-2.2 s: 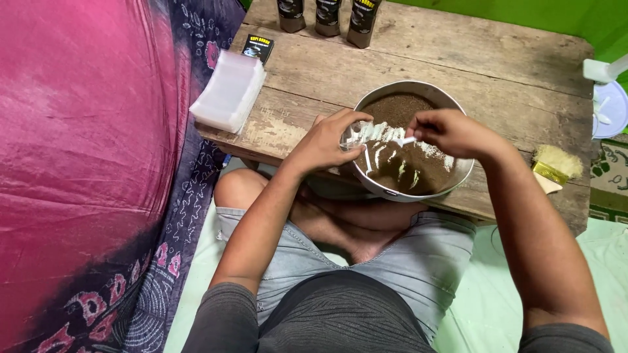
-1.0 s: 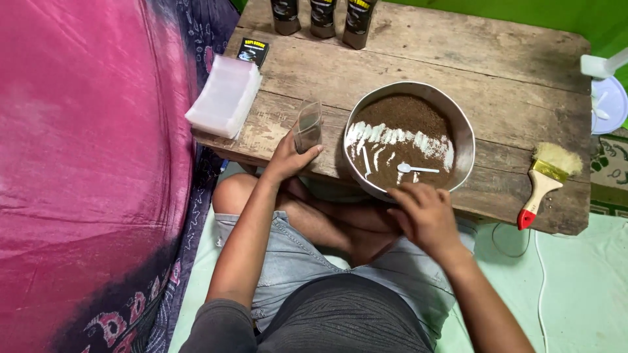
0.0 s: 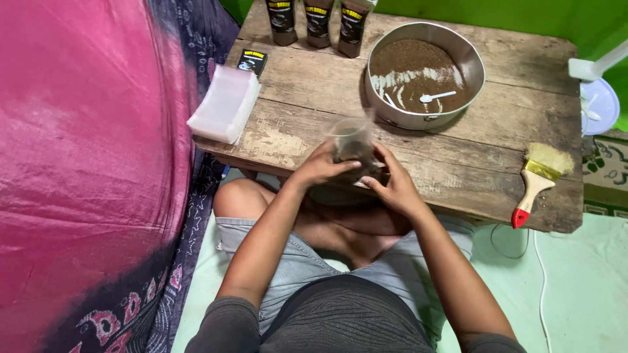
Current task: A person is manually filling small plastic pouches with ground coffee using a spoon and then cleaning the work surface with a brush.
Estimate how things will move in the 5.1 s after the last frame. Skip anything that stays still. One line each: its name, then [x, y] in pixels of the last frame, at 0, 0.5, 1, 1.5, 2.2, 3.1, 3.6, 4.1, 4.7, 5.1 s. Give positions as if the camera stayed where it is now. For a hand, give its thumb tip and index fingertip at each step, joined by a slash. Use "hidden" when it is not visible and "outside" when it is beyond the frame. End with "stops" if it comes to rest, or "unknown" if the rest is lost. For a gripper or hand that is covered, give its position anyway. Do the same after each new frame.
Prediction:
clear coffee pouch with black label: [351, 147] [377, 148] [385, 147] [387, 159] [383, 147] [391, 176] [407, 187] [405, 187] [387, 185] [383, 193]
left hand: [359, 166]/[357, 146] [365, 174]/[361, 152] [355, 154]/[359, 139] [353, 154]/[358, 142] [377, 181]/[374, 159] [381, 208]/[376, 179] [388, 213]/[377, 188] [370, 192]/[351, 198] [391, 208]/[388, 196] [385, 209]/[384, 191]
right hand: [361, 180]/[372, 142] [367, 174]/[382, 155] [371, 173]/[386, 162] [368, 170]/[378, 162] [383, 178]/[387, 165] [404, 211]/[404, 200] [399, 203]/[400, 195] [404, 207]/[404, 198] [422, 208]/[438, 222] [431, 221]/[447, 235]

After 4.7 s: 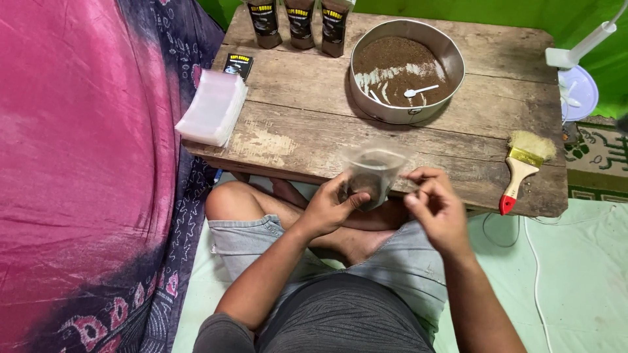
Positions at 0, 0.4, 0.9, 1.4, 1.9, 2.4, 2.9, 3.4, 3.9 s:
clear coffee pouch with black label: [370, 176] [367, 185] [361, 185] [372, 189] [379, 182] [362, 172] [390, 194] [367, 183] [374, 190]
left hand: [375, 199]/[372, 188] [369, 200]/[368, 183] [365, 202]/[362, 187] [371, 210]/[368, 202] [372, 201]/[371, 173] [358, 191]/[353, 166] [373, 218]/[367, 173] [369, 208]/[367, 196] [373, 216]/[371, 203]
right hand: [406, 198]/[423, 211] [411, 207]/[428, 221] [412, 187]/[428, 159] [393, 204]/[390, 165] [376, 199]/[395, 206] [391, 191]/[414, 150] [377, 232]/[379, 198] [402, 224]/[430, 243] [391, 201]/[408, 165]

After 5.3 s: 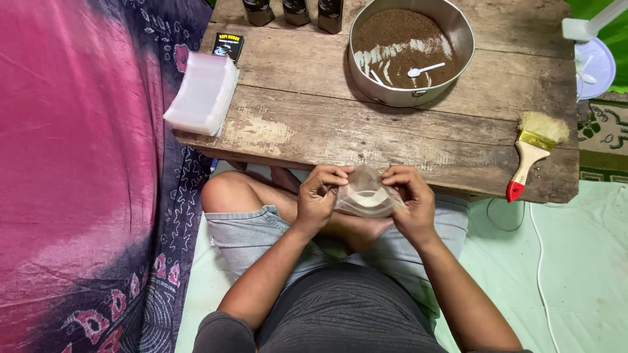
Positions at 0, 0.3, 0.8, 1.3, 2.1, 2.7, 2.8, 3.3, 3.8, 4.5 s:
clear coffee pouch with black label: [365, 193] [358, 169] [291, 48] stops
paintbrush with red-tipped wooden handle: [532, 152] [532, 152] [531, 148] [504, 141] [409, 124] [296, 114] [252, 143] [234, 109] [205, 149] [302, 119]
left hand: [345, 178]/[347, 184] [338, 169]/[338, 172] [277, 54]/[274, 53] [280, 82]/[266, 55] [276, 134]/[281, 120] [232, 141]/[235, 121] [227, 139]/[231, 123] [193, 148]/[191, 140] [196, 148]/[200, 139] [194, 148]/[196, 139]
right hand: [378, 189]/[383, 184] [372, 179]/[374, 174] [511, 183]/[508, 156] [495, 175]/[495, 154] [414, 147]/[419, 126] [314, 128]/[314, 104] [286, 158]/[265, 132] [269, 116]/[254, 100] [247, 138]/[216, 135] [333, 127]/[324, 114]

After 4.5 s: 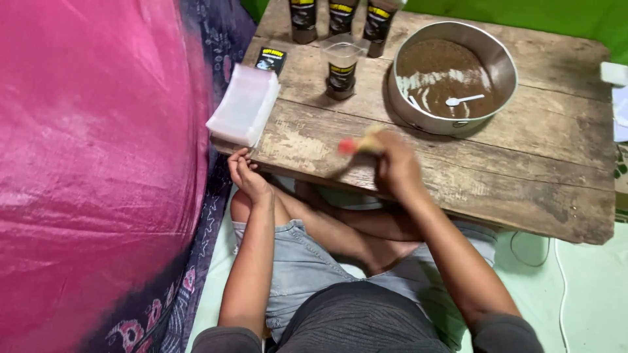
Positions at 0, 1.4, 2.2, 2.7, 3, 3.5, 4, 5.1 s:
paintbrush with red-tipped wooden handle: [365, 143] [477, 205] [409, 173] [337, 110] [329, 122] [425, 196] [414, 227] [537, 183]
left hand: [241, 156]/[245, 148] [314, 167]/[321, 155] [416, 184]/[406, 178] [342, 117]/[335, 114] [321, 131]/[322, 110] [406, 190]/[438, 185] [400, 222]/[416, 212] [372, 164]/[368, 155]
right hand: [382, 151]/[375, 138] [492, 201]/[482, 191] [471, 218]/[461, 201] [516, 200]/[527, 185] [522, 203]/[532, 184] [522, 203]/[531, 185] [522, 204]/[530, 185] [525, 189]/[532, 174]

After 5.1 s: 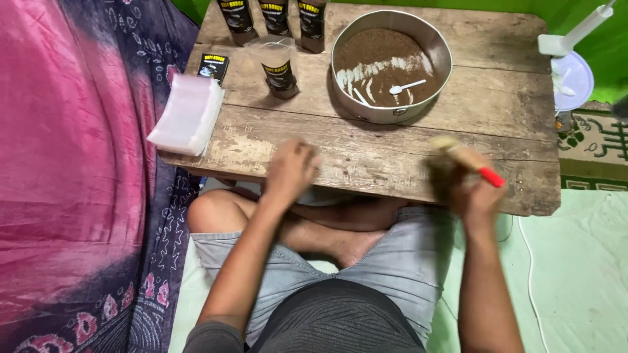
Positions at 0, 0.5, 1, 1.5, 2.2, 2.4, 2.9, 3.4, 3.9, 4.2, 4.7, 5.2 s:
round metal pan of ground coffee: [391, 66] [391, 66] [391, 66] [391, 66] [391, 66] [391, 66] [386, 76] [368, 139] stops
small white plastic spoon: [406, 86] [406, 86] [406, 86] [406, 86] [406, 86] [406, 86] [406, 86] [406, 86] [374, 166] [376, 166] [373, 167] [369, 162]
small white plastic spoon: [359, 96] [359, 96] [359, 96] [359, 96] [359, 96] [359, 96] [359, 96] [359, 96] [333, 173] [335, 172] stops
paintbrush with red-tipped wooden handle: [463, 159] [313, 214] [539, 165] [455, 154] [488, 146] stops
left hand: [315, 160]/[311, 151] [298, 155]/[298, 134] [299, 155]/[296, 131] [298, 154]/[298, 135] [297, 157]/[296, 135] [316, 135]/[316, 116] [342, 100]/[329, 85] [312, 158]/[296, 131] [332, 143]/[334, 144] [331, 143]/[330, 144] [327, 152]/[327, 150] [327, 157]/[326, 154]
right hand: [457, 166]/[460, 150] [312, 224]/[305, 200] [525, 163]/[535, 165] [463, 136]/[452, 144] [500, 160]/[485, 130] [501, 156]/[487, 130] [503, 160]/[490, 133] [502, 161]/[494, 135] [389, 168]/[386, 156] [391, 161]/[386, 154] [383, 165]/[380, 157] [382, 163]/[386, 157]

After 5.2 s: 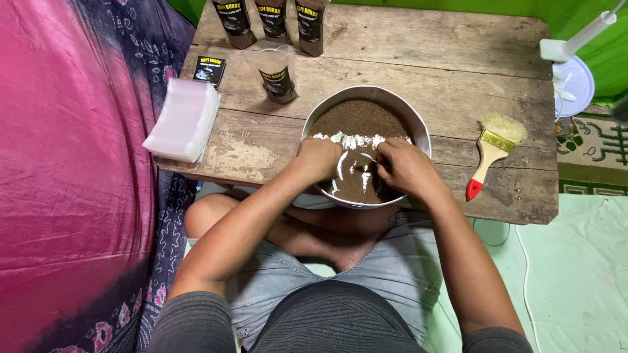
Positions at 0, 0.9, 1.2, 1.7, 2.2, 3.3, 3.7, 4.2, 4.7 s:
small white plastic spoon: [369, 168] [370, 157] [367, 148] [343, 145] [329, 147] [342, 156] [347, 160] [370, 162] [393, 154]
small white plastic spoon: [334, 174] [341, 168] [324, 162] [316, 135] [307, 126] [309, 126] [308, 126] [309, 126] [330, 141]
left hand: [327, 162]/[326, 158] [335, 175]/[337, 168] [331, 141]/[330, 139] [317, 135]/[321, 130] [297, 132]/[306, 123] [294, 133]/[303, 124] [293, 133]/[302, 124] [294, 133]/[304, 124] [333, 132]/[336, 126]
right hand: [382, 170]/[386, 163] [385, 164]/[385, 157] [386, 153]/[384, 151] [359, 147]/[355, 145] [335, 151]/[333, 149] [342, 152]/[341, 153] [361, 161]/[361, 163] [380, 153]/[379, 159] [408, 154]/[414, 153]

